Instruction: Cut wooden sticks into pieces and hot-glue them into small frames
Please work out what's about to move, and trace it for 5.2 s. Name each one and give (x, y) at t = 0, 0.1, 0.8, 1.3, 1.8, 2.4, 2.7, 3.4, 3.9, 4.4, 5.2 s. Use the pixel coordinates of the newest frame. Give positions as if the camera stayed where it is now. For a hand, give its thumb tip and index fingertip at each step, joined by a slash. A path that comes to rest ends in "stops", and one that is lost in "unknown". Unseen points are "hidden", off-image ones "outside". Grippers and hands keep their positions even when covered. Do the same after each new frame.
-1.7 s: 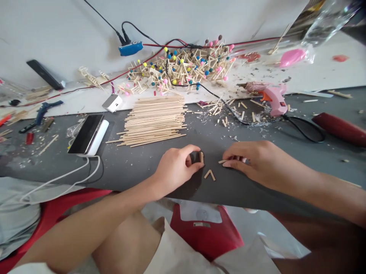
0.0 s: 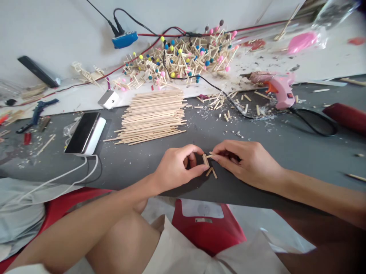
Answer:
V-shaped wooden stick piece: (212, 171) (212, 171) (212, 171) (212, 171) (212, 171) (212, 171) (212, 171) (212, 171) (214, 175) (205, 178) (191, 184)
left hand: (206, 167)/(203, 157) (206, 167)/(203, 157) (206, 167)/(202, 158) (206, 168)/(203, 159) (205, 168)/(203, 160) (204, 169)/(201, 161) (204, 169)/(202, 161) (204, 169)/(202, 161) (209, 177)/(214, 171) (207, 180)/(212, 175) (198, 178)/(189, 177)
right hand: (216, 156)/(216, 158) (216, 156)/(215, 158) (215, 157)/(215, 159) (214, 158)/(214, 159) (214, 159)/(212, 160) (214, 160)/(213, 161) (216, 160)/(212, 161) (216, 162)/(213, 161) stops

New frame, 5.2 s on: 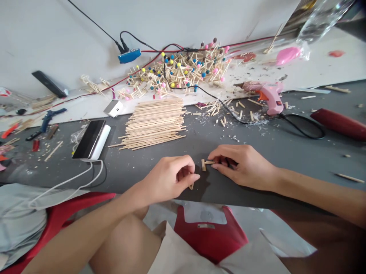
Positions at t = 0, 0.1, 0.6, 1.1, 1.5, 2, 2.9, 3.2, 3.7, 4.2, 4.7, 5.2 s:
V-shaped wooden stick piece: (192, 186) (192, 181) (192, 175) (188, 175) (190, 175) (195, 160) (198, 161) (200, 163) stops
left hand: (198, 179)/(190, 179) (196, 186)/(187, 180) (191, 178)/(194, 175) (189, 178)/(196, 177) (192, 177)/(188, 174) (196, 162)/(197, 165) (194, 161)/(198, 165) (197, 164)/(193, 171) (199, 163)/(198, 169) (199, 161)/(202, 166) stops

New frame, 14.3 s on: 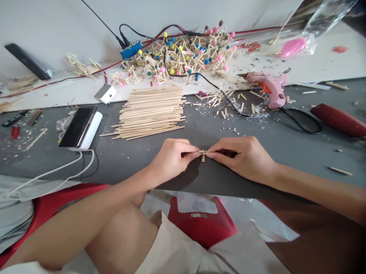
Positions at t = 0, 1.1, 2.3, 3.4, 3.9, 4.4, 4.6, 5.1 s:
V-shaped wooden stick piece: (200, 152) (201, 153) (201, 152) (201, 152) (199, 149) (197, 144) hidden hidden
left hand: (201, 153)/(203, 158) (201, 153)/(203, 158) (200, 153)/(203, 158) (200, 153)/(203, 158) (195, 152)/(201, 151) (200, 163)/(205, 140) (200, 161)/(204, 151) (203, 162)/(204, 155)

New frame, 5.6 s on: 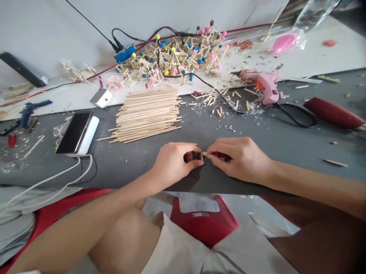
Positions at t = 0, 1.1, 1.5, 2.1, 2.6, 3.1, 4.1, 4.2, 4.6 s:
short wooden block of glued sticks: (202, 157) (201, 158) (202, 157) (202, 157) (201, 157) (201, 158) (208, 154) (208, 151) (208, 151)
small wooden stick piece: (206, 154) (205, 154) (205, 154) (205, 153) (205, 154) (205, 154) (211, 147) (211, 146) (203, 145)
left hand: (201, 162)/(202, 156) (201, 162)/(203, 155) (201, 162)/(203, 155) (201, 162)/(202, 156) (201, 162)/(202, 156) (201, 162)/(202, 156) (208, 161)/(207, 151) (207, 160)/(207, 149) (209, 157)/(209, 146)
right hand: (213, 153)/(209, 158) (211, 154)/(209, 157) (212, 154)/(208, 157) (211, 153)/(209, 157) (212, 154)/(209, 158) (212, 154)/(209, 158) (216, 152)/(212, 153) (215, 150)/(212, 152) (216, 151)/(210, 146)

